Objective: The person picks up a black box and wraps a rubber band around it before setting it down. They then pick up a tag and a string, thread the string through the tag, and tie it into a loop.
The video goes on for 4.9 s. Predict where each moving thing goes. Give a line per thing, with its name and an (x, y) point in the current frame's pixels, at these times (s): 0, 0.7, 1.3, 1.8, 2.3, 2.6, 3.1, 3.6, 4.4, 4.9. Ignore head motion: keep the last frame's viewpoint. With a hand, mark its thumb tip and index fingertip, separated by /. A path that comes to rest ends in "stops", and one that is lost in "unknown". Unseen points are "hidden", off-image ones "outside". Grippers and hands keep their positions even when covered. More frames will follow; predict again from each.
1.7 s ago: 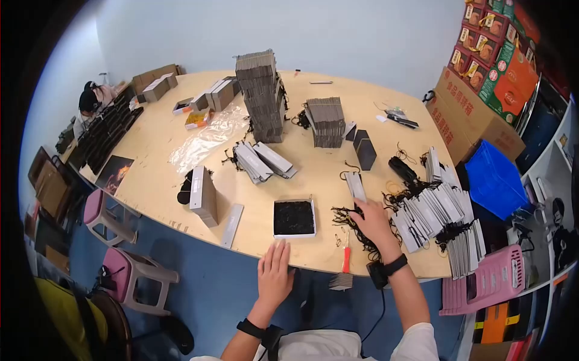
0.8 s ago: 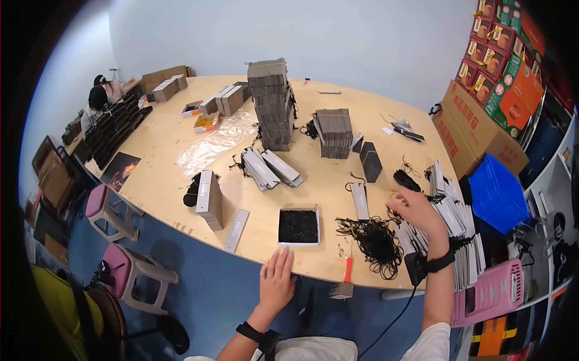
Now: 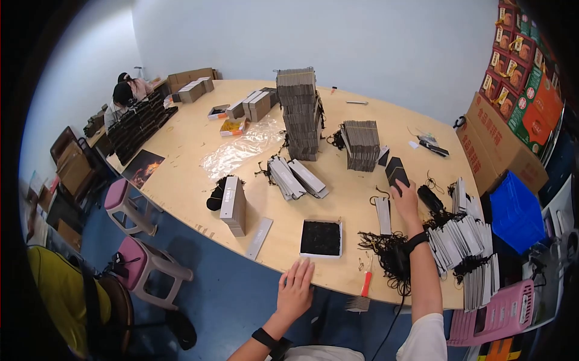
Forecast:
stack of black tags: (396, 173) (409, 209) (335, 334) (335, 316) (340, 320) (340, 323) (341, 325) (338, 330) (335, 325) (336, 321)
yellow rubber band: (396, 169) (405, 208) (333, 343) (329, 326) (341, 320) (343, 319) (343, 316) (340, 315) (333, 334) (337, 320)
left hand: (311, 290)/(311, 266) (308, 290)/(310, 267) (315, 329)/(352, 323) (334, 338)/(344, 320) (339, 347)/(347, 318) (340, 349)/(348, 315) (338, 351)/(347, 320) (330, 354)/(350, 320) (335, 350)/(346, 326) (340, 345)/(343, 316)
right hand: (394, 189)/(397, 180) (438, 204)/(431, 199) (347, 311)/(344, 295) (347, 327)/(344, 321) (359, 314)/(358, 300) (363, 309)/(365, 305) (366, 302)/(367, 298) (367, 307)/(361, 299) (349, 324)/(353, 319) (355, 312)/(358, 311)

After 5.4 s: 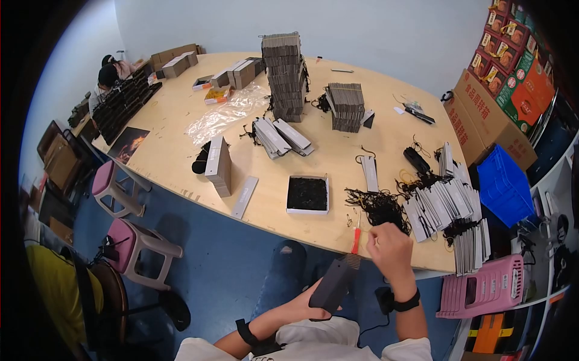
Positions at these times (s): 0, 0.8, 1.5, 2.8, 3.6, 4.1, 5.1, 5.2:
stack of black tags: (335, 284) (327, 292) (338, 274) (396, 155) (390, 159) (391, 164) (395, 164) (395, 167)
black paper tag: hidden hidden hidden hidden hidden hidden (408, 155) (422, 175)
left hand: (332, 316)/(339, 279) (309, 312)/(343, 289) (280, 262)/(336, 284) (302, 290)/(327, 289) (304, 290)/(324, 287) (306, 289)/(325, 287) (305, 287)/(317, 281) (297, 280)/(306, 272)
right hand: (371, 236)/(375, 236) (358, 296)/(335, 251) (368, 287)/(357, 248) (394, 161)/(393, 162) (401, 170)/(400, 153) (404, 181)/(400, 160) (413, 164)/(418, 155) (417, 181)/(422, 172)

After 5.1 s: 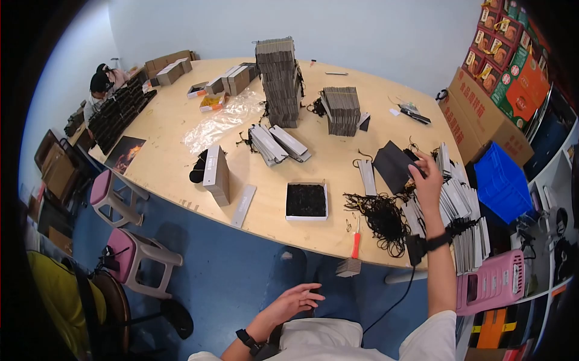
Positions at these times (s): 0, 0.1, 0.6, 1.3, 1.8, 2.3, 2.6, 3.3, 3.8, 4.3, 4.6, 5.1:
gray paper tag: (243, 206) (243, 206) (243, 206) (242, 209) (324, 272) (336, 290) (346, 289) (352, 284) (352, 274) hidden hidden hidden
black paper tag: (405, 159) (420, 178) (364, 291) (356, 279) (356, 280) (362, 280) (361, 281) (368, 279) (365, 281) (357, 275) hidden hidden
black string: hidden hidden hidden hidden hidden hidden hidden hidden hidden hidden (387, 249) (382, 236)
left hand: (307, 293)/(319, 286) (299, 286)/(308, 278) (241, 226)/(228, 218) (230, 228)/(218, 220) (298, 267)/(295, 266) (326, 287)/(325, 282) (338, 286)/(342, 281) (348, 277)/(348, 273) (344, 275)/(342, 268) (338, 277)/(335, 271) (328, 263)/(330, 256) (346, 241)/(350, 222)
right hand: (411, 167)/(415, 158) (414, 185)/(420, 176) (360, 296)/(363, 288) (356, 277)/(358, 276) (356, 278)/(359, 275) (358, 276)/(362, 276) (361, 276)/(364, 276) (365, 273)/(368, 273) (360, 278)/(365, 274) (364, 275)/(370, 271) (383, 250)/(387, 247) (381, 239)/(383, 236)

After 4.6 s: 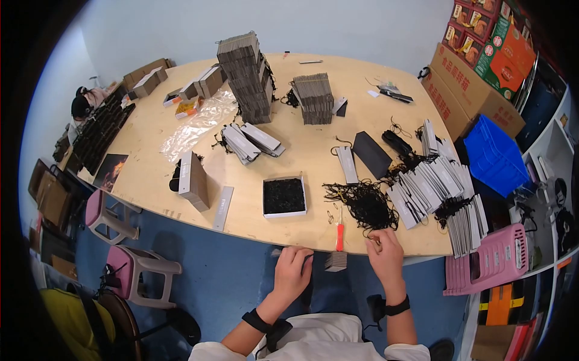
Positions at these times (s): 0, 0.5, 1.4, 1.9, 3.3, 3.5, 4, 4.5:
black string: (373, 239) (367, 225) (386, 194) (451, 168) (348, 253) (348, 254) (339, 266) (338, 270)
left hand: (311, 260)/(311, 252) (328, 234)/(329, 214) (323, 232)/(322, 216) (317, 227)/(317, 215) (307, 246)/(306, 241) (312, 247)/(313, 244) (329, 263)/(329, 254) (333, 267)/(333, 258)
right hand: (369, 241)/(372, 236) (366, 229)/(368, 225) (389, 193)/(388, 192) (470, 172)/(486, 159) (367, 261)/(369, 255) (365, 261)/(369, 256) (345, 269)/(347, 262) (342, 271)/(346, 266)

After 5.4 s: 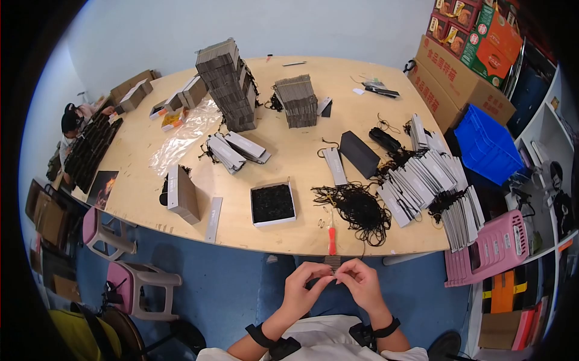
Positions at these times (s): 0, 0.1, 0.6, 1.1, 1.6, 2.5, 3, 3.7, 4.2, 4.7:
black string: (334, 276) (333, 277) (350, 280) (361, 259) (343, 279) (336, 292) (335, 286) (333, 285) (333, 289) (333, 290)
left hand: (328, 278)/(326, 264) (331, 279)/(330, 272) (309, 266)/(306, 266) (318, 282)/(315, 280) (333, 287)/(335, 284) (328, 289)/(331, 287) (328, 288)/(331, 285) (328, 286)/(331, 284) (328, 290)/(332, 288) (328, 291)/(331, 291)
right hand: (338, 274)/(338, 271) (334, 276)/(336, 273) (364, 283)/(358, 282) (379, 252)/(371, 253) (338, 285)/(341, 284) (339, 294)/(337, 287) (339, 286)/(336, 284) (334, 286)/(339, 280) (331, 293)/(336, 282) (332, 294)/(335, 285)

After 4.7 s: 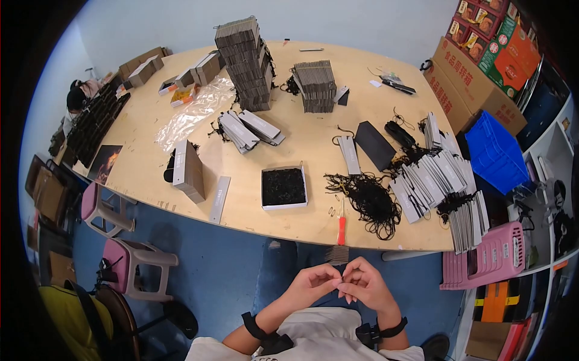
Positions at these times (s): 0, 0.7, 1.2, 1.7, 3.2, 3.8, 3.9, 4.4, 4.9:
black string: (342, 282) (341, 280) (341, 280) (341, 280) (345, 283) (338, 288) (340, 288) (336, 293) (338, 286)
left hand: (337, 283)/(340, 282) (335, 279)/(339, 277) (335, 276)/(338, 276) (335, 276)/(339, 276) (340, 283)/(344, 283) (337, 288)/(338, 288) (336, 288)/(335, 286) (334, 280)/(333, 272) (331, 281)/(336, 276)

